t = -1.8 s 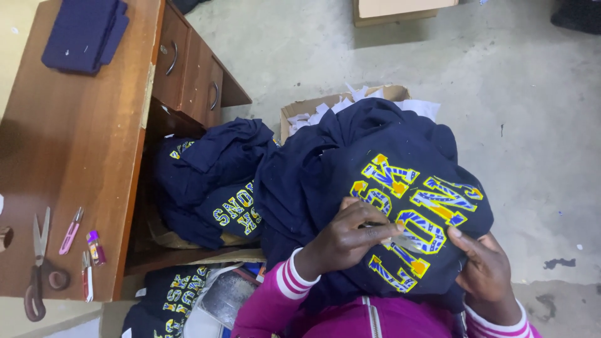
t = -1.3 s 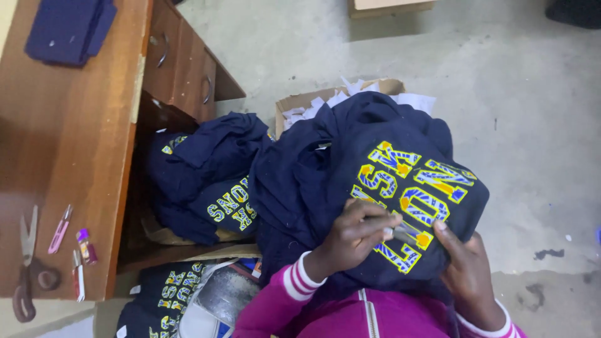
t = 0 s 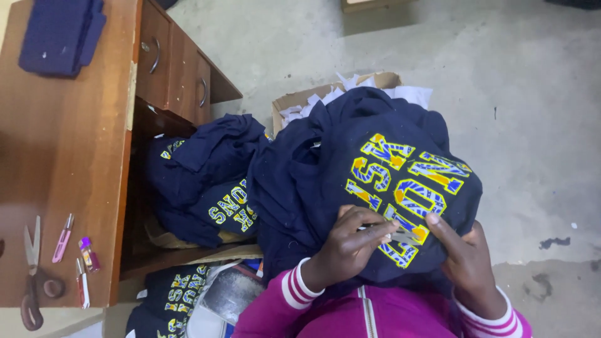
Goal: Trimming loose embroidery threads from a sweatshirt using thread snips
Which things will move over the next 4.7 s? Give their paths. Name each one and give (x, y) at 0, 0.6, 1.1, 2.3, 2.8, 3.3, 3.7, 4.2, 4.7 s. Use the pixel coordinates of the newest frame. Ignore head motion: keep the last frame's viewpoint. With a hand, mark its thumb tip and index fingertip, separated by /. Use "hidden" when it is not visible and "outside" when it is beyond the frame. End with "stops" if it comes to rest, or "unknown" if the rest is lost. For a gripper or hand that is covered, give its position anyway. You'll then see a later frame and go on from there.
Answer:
small metal thread snips: (391, 231) (406, 251) (372, 223) (378, 227) (362, 209) (360, 205) (361, 203) (367, 201) (368, 202)
left hand: (385, 232)/(396, 224) (394, 250)/(398, 242) (366, 225)/(369, 213) (373, 230)/(380, 217) (351, 209)/(360, 201) (353, 205)/(358, 195) (355, 203)/(358, 193) (357, 203)/(363, 194) (354, 207)/(364, 195)
right hand: (431, 215)/(418, 199) (434, 257)/(434, 233) (418, 255)/(429, 230) (421, 254)/(420, 229) (417, 226)/(396, 189) (427, 256)/(414, 216) (412, 247)/(405, 210) (401, 251)/(398, 220) (388, 247)/(382, 221)

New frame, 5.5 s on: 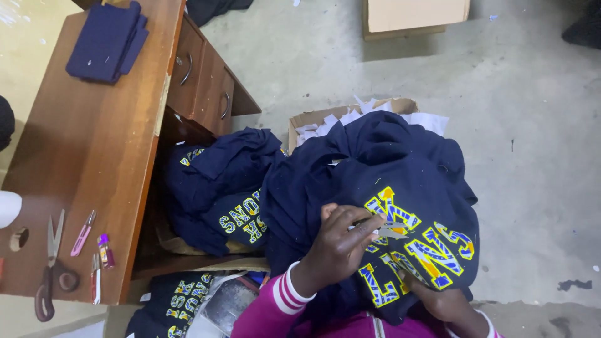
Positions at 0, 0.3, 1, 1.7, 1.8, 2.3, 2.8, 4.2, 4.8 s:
small metal thread snips: (383, 228) (384, 231) (381, 233) (384, 235) (381, 230) (382, 249) (378, 247) (384, 242) (417, 257)
left hand: (372, 233)/(382, 220) (371, 234)/(381, 224) (371, 236)/(380, 225) (375, 233)/(384, 226) (370, 233)/(376, 219) (383, 259)/(373, 239) (380, 260)/(369, 241) (380, 249)/(383, 231) (399, 253)/(411, 243)
right hand: (405, 276)/(406, 249) (408, 279)/(406, 255) (409, 280)/(411, 252) (411, 279)/(412, 251) (412, 280)/(413, 251) (388, 278)/(399, 249) (389, 274)/(404, 247) (429, 259)/(435, 229) (415, 266)/(416, 241)

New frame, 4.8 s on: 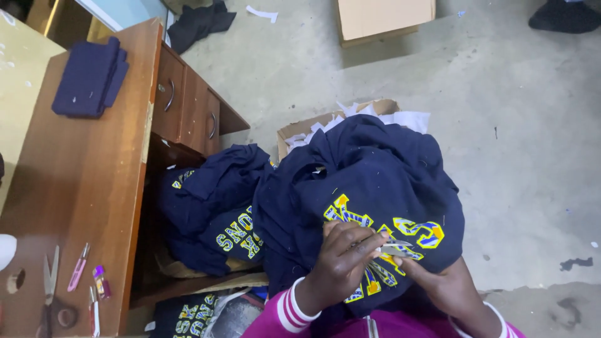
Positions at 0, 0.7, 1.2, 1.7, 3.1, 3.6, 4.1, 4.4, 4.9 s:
small metal thread snips: (393, 249) (376, 241) (389, 241) (389, 241) (386, 235) (387, 236) (398, 245) stops
left hand: (376, 246)/(385, 235) (363, 239)/(369, 231) (377, 246)/(383, 230) (369, 240)/(385, 230) (377, 240)/(379, 223) (380, 239)/(378, 223) (387, 251)/(390, 234) stops
right hand: (398, 258)/(397, 234) (403, 259)/(411, 235) (420, 248)/(417, 227) (411, 248)/(416, 224) (407, 248)/(412, 234) (415, 241)/(407, 225) (434, 243)/(421, 253) stops

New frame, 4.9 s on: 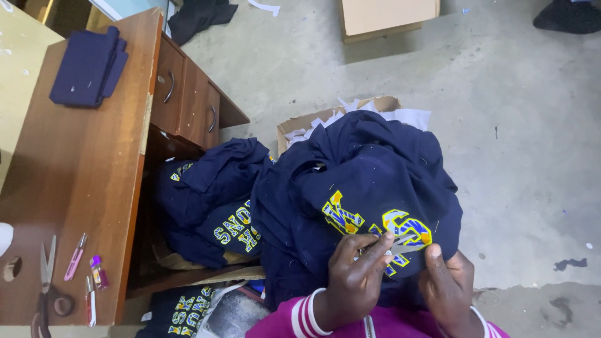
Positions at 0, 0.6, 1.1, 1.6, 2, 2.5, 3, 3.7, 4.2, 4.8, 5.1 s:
right hand: (433, 246)/(419, 254) (430, 247)/(422, 264) (423, 254)/(422, 275) (425, 252)/(411, 254) (407, 249)/(405, 251) (435, 246)/(424, 263) (422, 246)/(413, 253) (425, 248)/(415, 242) (426, 249)/(417, 241) (421, 248)/(416, 241) (426, 247)/(418, 232)

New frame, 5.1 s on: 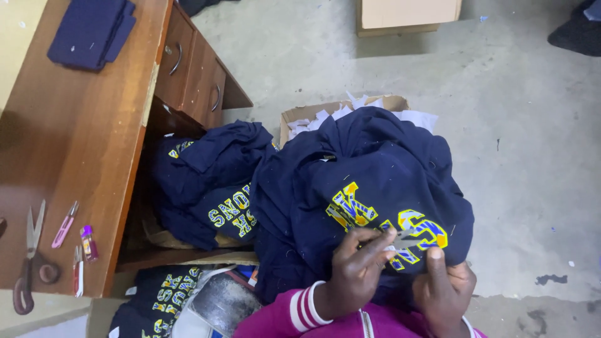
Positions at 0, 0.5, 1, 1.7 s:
small metal thread snips: (399, 241) (396, 237) (405, 251) (410, 256)
left hand: (389, 250)/(392, 233) (384, 241)/(391, 231) (389, 251)/(403, 246) (391, 258)/(407, 250)
right hand: (435, 251)/(426, 235) (440, 243)/(416, 230) (446, 238)/(422, 238) (451, 239)/(433, 241)

